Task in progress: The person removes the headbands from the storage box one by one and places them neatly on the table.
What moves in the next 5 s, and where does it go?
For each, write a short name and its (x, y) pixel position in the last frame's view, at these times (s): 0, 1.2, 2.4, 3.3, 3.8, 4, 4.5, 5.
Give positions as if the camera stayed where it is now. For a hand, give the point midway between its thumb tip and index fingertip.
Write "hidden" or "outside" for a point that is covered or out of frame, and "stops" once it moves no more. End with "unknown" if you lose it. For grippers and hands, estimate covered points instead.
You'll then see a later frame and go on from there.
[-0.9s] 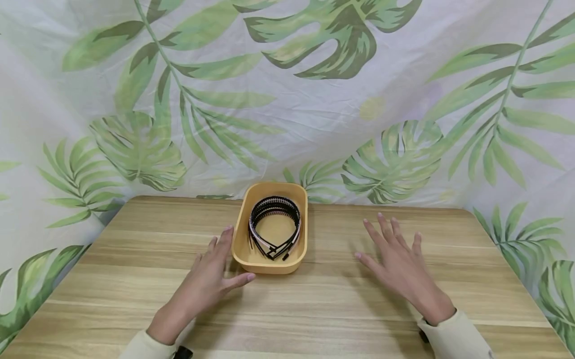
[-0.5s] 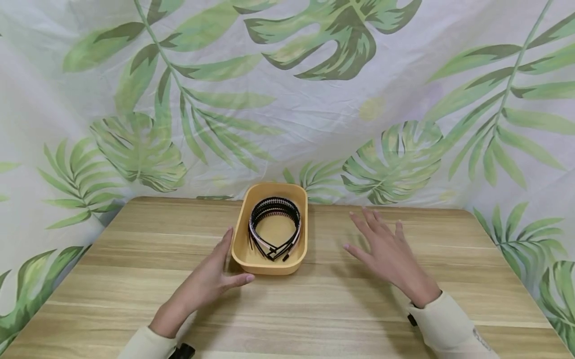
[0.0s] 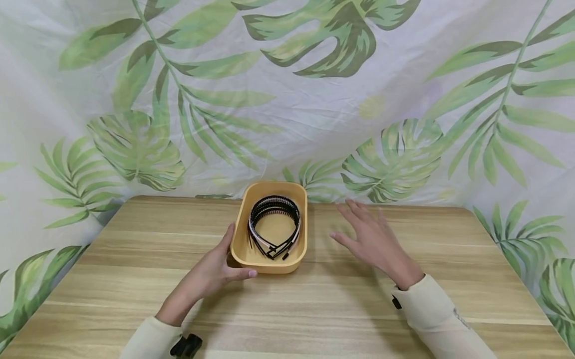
right hand: (323, 217) (290, 208) (277, 199) (270, 196) stops

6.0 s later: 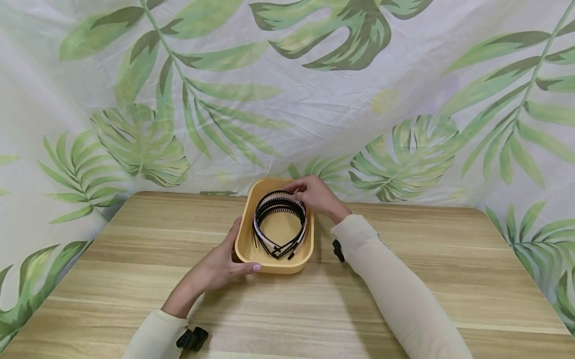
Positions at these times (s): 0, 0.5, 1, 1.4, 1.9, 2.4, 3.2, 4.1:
thin black headband: (281, 217) (282, 216) (287, 213) (299, 210) (322, 209) (339, 208) (341, 217) (337, 223)
right hand: (278, 194) (278, 192) (285, 189) (297, 186) (320, 186) (336, 186) (340, 198) (334, 203)

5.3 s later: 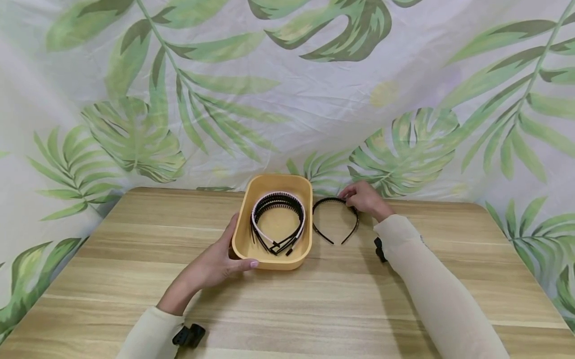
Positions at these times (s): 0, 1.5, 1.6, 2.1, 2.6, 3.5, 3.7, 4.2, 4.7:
right hand: (332, 200) (330, 194) (328, 193) (315, 189) (307, 189) (289, 191) (285, 192) (279, 191) (278, 192)

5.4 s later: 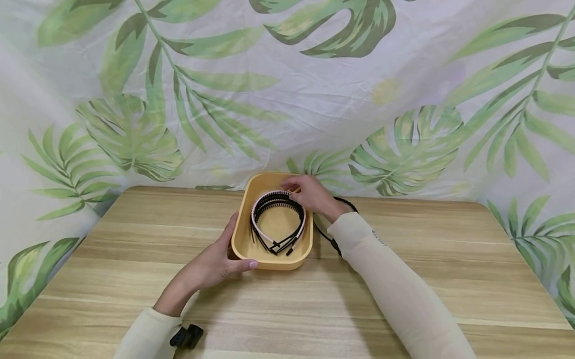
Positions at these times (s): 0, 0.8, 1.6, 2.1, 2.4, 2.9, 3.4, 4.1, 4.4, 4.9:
pale pink toothed headband with black tips: (279, 218) (278, 218) (278, 218) (278, 216) (279, 216) (279, 215) (281, 209) (300, 201) (311, 202) (329, 204)
right hand: (276, 190) (275, 192) (275, 192) (275, 191) (276, 191) (276, 190) (280, 184) (298, 176) (308, 177) (324, 178)

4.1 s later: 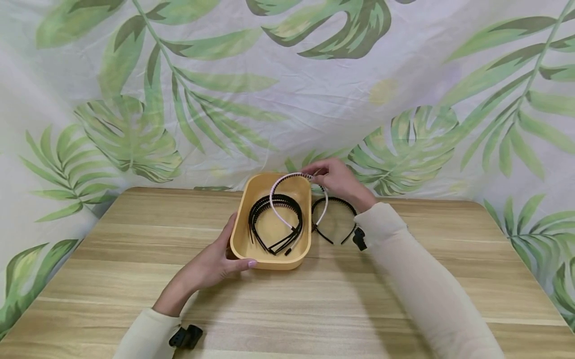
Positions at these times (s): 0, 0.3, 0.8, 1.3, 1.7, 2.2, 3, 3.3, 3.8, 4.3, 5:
pale pink toothed headband with black tips: (298, 201) (309, 202) (327, 204) (345, 209) (358, 214) (373, 219) (385, 222) stops
right hand: (296, 176) (306, 177) (322, 179) (339, 183) (351, 190) (365, 194) (377, 199) stops

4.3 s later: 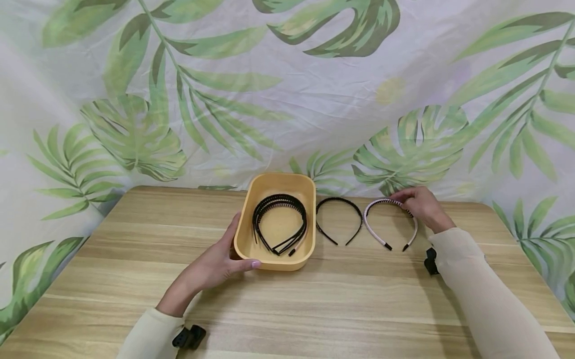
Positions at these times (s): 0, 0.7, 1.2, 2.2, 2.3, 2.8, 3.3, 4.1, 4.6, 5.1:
right hand: (385, 201) (384, 202) (384, 203) (384, 203) (384, 202) (382, 197) (374, 196) (362, 193) (347, 194) (327, 196)

